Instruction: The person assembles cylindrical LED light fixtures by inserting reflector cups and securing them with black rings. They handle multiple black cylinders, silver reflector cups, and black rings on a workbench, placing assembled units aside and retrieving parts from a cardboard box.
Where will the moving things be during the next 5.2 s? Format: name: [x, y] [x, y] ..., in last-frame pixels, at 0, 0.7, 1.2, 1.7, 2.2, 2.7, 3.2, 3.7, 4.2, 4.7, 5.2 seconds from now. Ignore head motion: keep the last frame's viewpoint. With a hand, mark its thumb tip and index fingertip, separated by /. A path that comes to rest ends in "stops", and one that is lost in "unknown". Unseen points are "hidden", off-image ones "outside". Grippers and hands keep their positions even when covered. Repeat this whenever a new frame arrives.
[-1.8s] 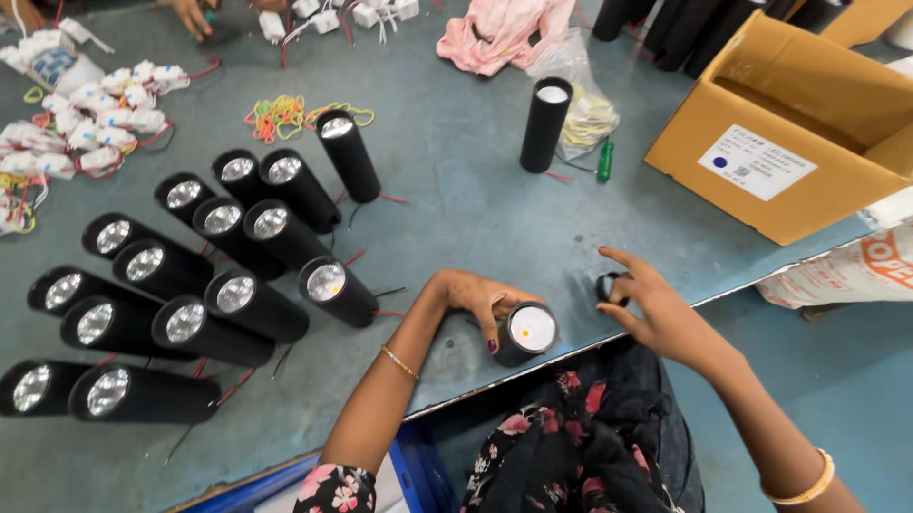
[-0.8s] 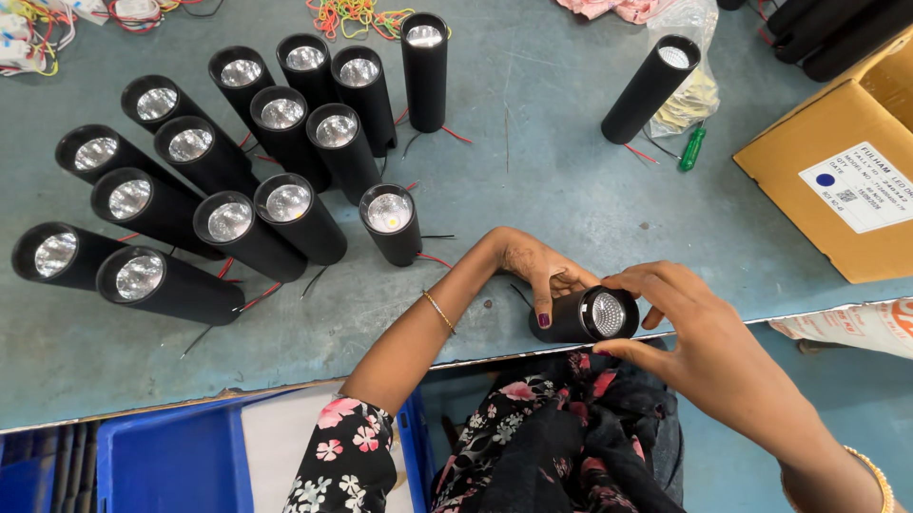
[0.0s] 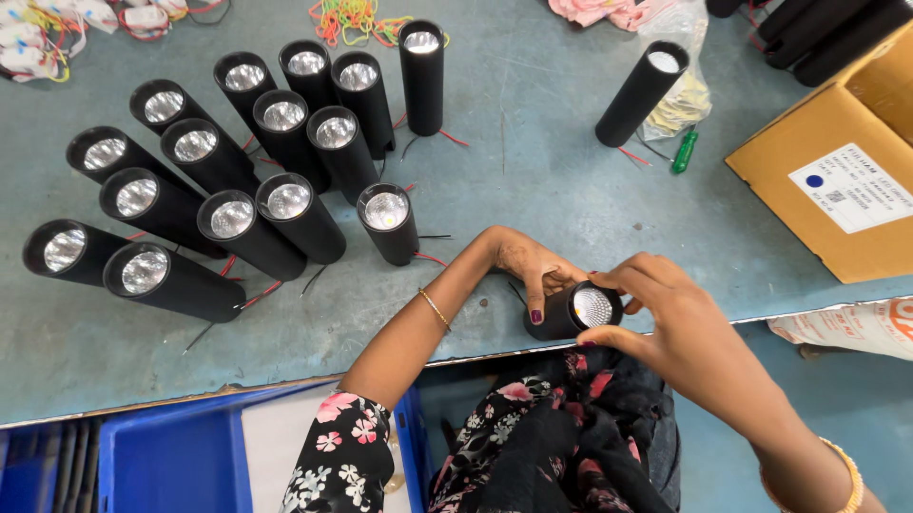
black cylindrical light housing: [561, 315] [583, 341] [596, 345] [599, 340] [601, 336] [599, 337] [596, 340] [613, 340] [675, 370] [674, 367] [667, 366]
black retaining ring: [595, 308] [630, 328] [626, 332] [621, 320] [616, 317] [620, 322] [629, 329] [643, 320] [680, 286] stops
silver reflector cup: [592, 308] [606, 318] [607, 319] [606, 312] [606, 314] [604, 315] [598, 314] [624, 315] [689, 364] [686, 364] [677, 361]
left hand: [533, 325]/[606, 314] [625, 323]/[614, 305] [614, 337]/[607, 323] [615, 330]/[614, 299] [612, 339]/[615, 319] [612, 329]/[614, 306] [623, 329]/[604, 301] [632, 378]/[641, 290] [705, 407]/[689, 339] [694, 400]/[683, 334] [691, 394]/[677, 332]
right hand: [584, 345]/[591, 278] [624, 383]/[636, 311] [634, 378]/[636, 311] [647, 359]/[633, 307] [660, 331]/[635, 299] [662, 331]/[659, 287] [659, 369]/[656, 298] [656, 361]/[660, 331] [680, 301]/[704, 271] [712, 425]/[721, 385] [712, 417]/[714, 386]

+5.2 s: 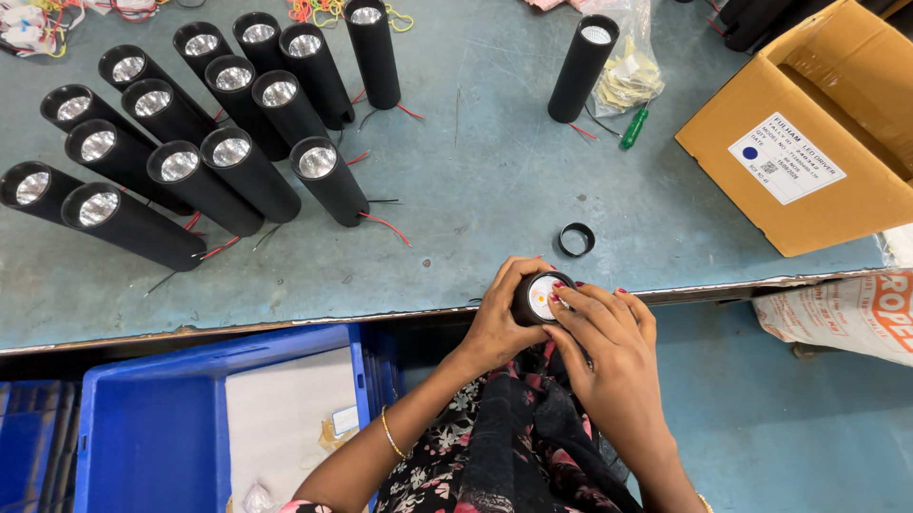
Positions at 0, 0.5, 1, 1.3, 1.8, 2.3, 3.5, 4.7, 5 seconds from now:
black cylindrical light housing: [539, 301] [539, 303] [540, 309] [540, 319] [532, 317] [532, 312] [526, 308] [531, 292] [533, 294]
silver reflector cup: [548, 296] [549, 299] [553, 307] [554, 320] [552, 315] [552, 311] [545, 308] [531, 288] [533, 290]
left hand: [558, 326]/[548, 271] [554, 330]/[549, 274] [545, 340]/[554, 279] [543, 356]/[556, 294] [542, 351]/[554, 290] [542, 345]/[553, 285] [539, 340]/[546, 283] [532, 290]/[538, 260] [532, 292]/[541, 256]
right hand: [549, 332]/[554, 307] [549, 336]/[558, 306] [555, 339]/[567, 300] [575, 339]/[575, 312] [557, 338]/[561, 305] [555, 332]/[565, 307] [553, 323]/[552, 302] [524, 325]/[530, 261] [525, 327]/[531, 263]

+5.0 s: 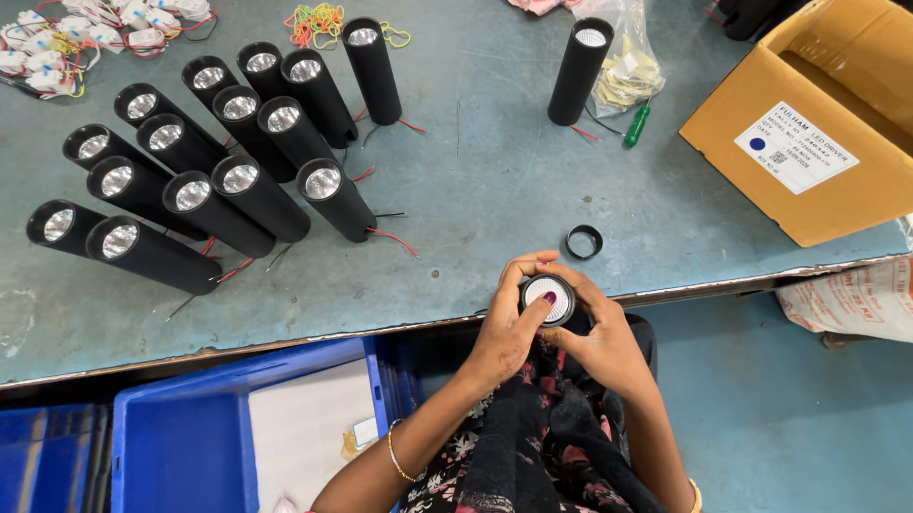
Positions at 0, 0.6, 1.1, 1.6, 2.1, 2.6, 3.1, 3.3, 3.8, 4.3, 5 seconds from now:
black cylindrical light housing: [546, 302] [549, 311] [547, 305] [521, 298] [487, 322] [538, 332] [525, 313] [523, 311] [514, 313] stops
silver reflector cup: [546, 298] [548, 308] [548, 299] [539, 279] [531, 263] [524, 248] [531, 248] stops
left hand: [546, 301]/[552, 263] [550, 311]/[554, 273] [567, 335]/[543, 258] [509, 338]/[511, 272] [512, 334]/[528, 303] [545, 352]/[550, 301] [539, 334]/[535, 285] [533, 335]/[531, 288] [528, 333]/[523, 290] stops
right hand: [541, 336]/[543, 271] [542, 342]/[545, 275] [540, 336]/[547, 269] [591, 259]/[536, 264] [546, 275]/[521, 285] [506, 236]/[509, 252] [511, 236]/[512, 249] [510, 235]/[509, 244] stops

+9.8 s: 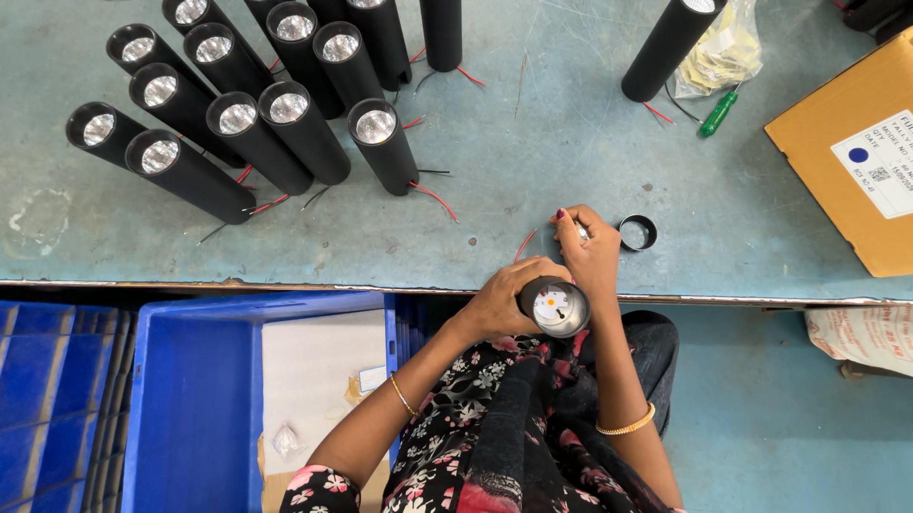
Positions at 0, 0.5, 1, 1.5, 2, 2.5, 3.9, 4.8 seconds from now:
black cylindrical light housing: [553, 305] [552, 303] [550, 283] [528, 272] [524, 276] [552, 276] [554, 254] [530, 265]
silver reflector cup: [581, 231] [581, 232] [585, 235] [585, 240] [590, 247] [594, 251] [586, 223] [583, 196]
left hand: [561, 326]/[565, 283] [562, 324]/[566, 282] [571, 315]/[564, 266] [561, 299]/[552, 263] [564, 280]/[552, 256] [587, 281]/[570, 255] [554, 303]/[563, 251] [487, 278]/[549, 278]
right hand: [560, 212]/[554, 222] [562, 215]/[555, 223] [566, 218]/[560, 225] [570, 227]/[568, 230] [584, 238]/[574, 240] [592, 246]/[580, 252] [565, 224]/[576, 208] [569, 199]/[577, 175]

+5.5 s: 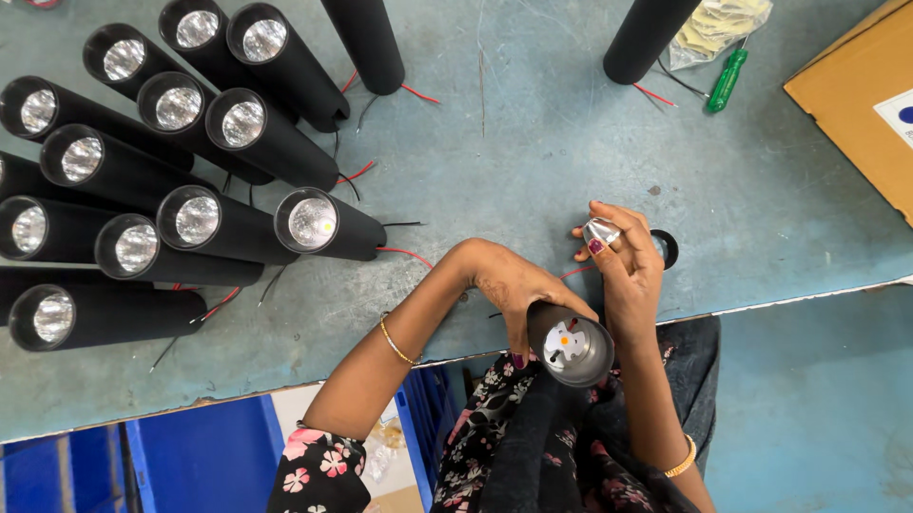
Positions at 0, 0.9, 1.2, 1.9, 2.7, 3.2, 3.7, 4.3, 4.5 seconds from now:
left hand: [517, 358]/[596, 325] [516, 377]/[605, 348] [514, 373]/[594, 345] [501, 363]/[582, 356] [504, 363]/[592, 345] [511, 366]/[587, 355] [513, 362]/[590, 349] [516, 367]/[583, 347] [518, 364]/[578, 345]
right hand: [594, 247]/[593, 209] [595, 244]/[589, 218] [593, 247]/[586, 222] [593, 251]/[584, 227] stops

